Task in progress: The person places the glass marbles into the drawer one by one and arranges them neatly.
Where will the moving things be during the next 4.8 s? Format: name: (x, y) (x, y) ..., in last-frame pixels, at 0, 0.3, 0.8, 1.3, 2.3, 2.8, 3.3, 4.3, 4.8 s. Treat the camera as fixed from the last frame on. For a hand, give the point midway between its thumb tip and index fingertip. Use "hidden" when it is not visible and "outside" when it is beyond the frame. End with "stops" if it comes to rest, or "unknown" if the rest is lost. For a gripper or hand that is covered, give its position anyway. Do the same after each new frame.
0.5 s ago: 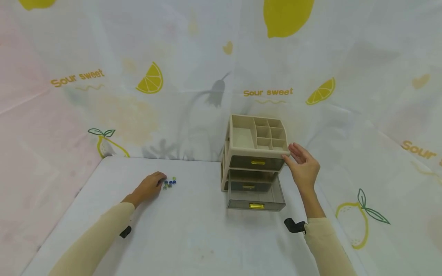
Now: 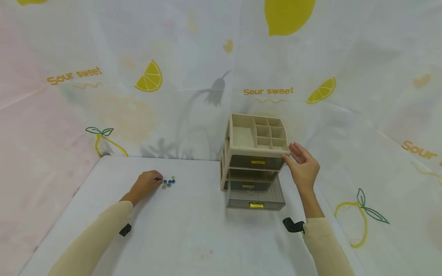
dark blue glass marble: (161, 180) (161, 180) (160, 178) (164, 177) (187, 177) (204, 176) (220, 178) (239, 190) (241, 197)
left hand: (157, 181) (157, 181) (156, 179) (160, 178) (183, 178) (201, 177) (216, 181) (235, 193) (238, 200)

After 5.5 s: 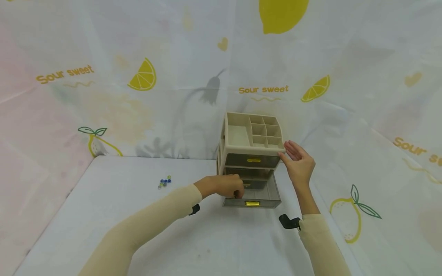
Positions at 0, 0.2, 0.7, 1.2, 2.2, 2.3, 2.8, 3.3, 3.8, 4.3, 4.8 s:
left hand: (231, 199) (230, 197) (230, 195) (230, 196) (221, 176) (215, 174) (188, 175) (171, 173) (165, 176) stops

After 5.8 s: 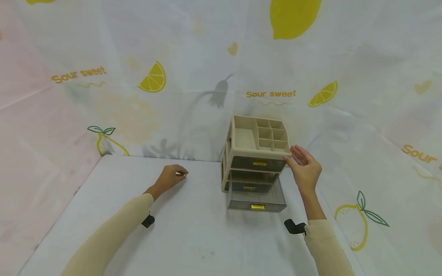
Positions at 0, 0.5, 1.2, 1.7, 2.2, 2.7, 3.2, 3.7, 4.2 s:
yellow-green glass marble: (186, 175) (198, 175) (217, 175) (229, 177) (241, 182) (248, 191) (247, 199) hidden hidden
left hand: (182, 176) (194, 176) (213, 176) (224, 177) (238, 184) (245, 194) (243, 203) (234, 198) (234, 197)

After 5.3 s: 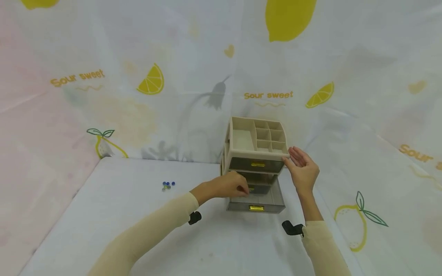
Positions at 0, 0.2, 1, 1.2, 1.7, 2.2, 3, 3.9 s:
left hand: (243, 196) (238, 186) (178, 171) (168, 173) (159, 181) (159, 183) stops

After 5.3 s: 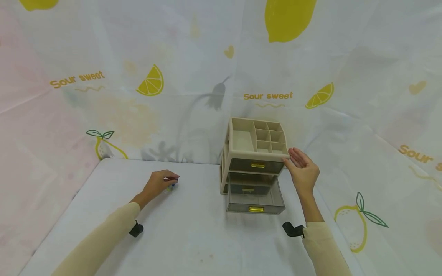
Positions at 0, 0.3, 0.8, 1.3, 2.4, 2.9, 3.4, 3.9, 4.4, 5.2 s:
blue glass marble: (178, 179) (181, 180) (194, 179) (210, 179) (236, 185) (242, 193) (245, 198) (245, 201) hidden hidden
left hand: (173, 180) (177, 181) (190, 181) (207, 180) (232, 188) (239, 196) (242, 201) (243, 206) (238, 204) (239, 205)

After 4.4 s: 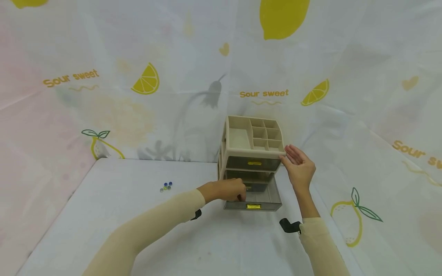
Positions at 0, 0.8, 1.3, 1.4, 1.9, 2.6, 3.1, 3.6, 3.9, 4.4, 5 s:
left hand: (235, 201) (236, 203) (238, 203) (239, 203) (241, 202) (223, 178) (192, 170) (174, 178) (169, 182) stops

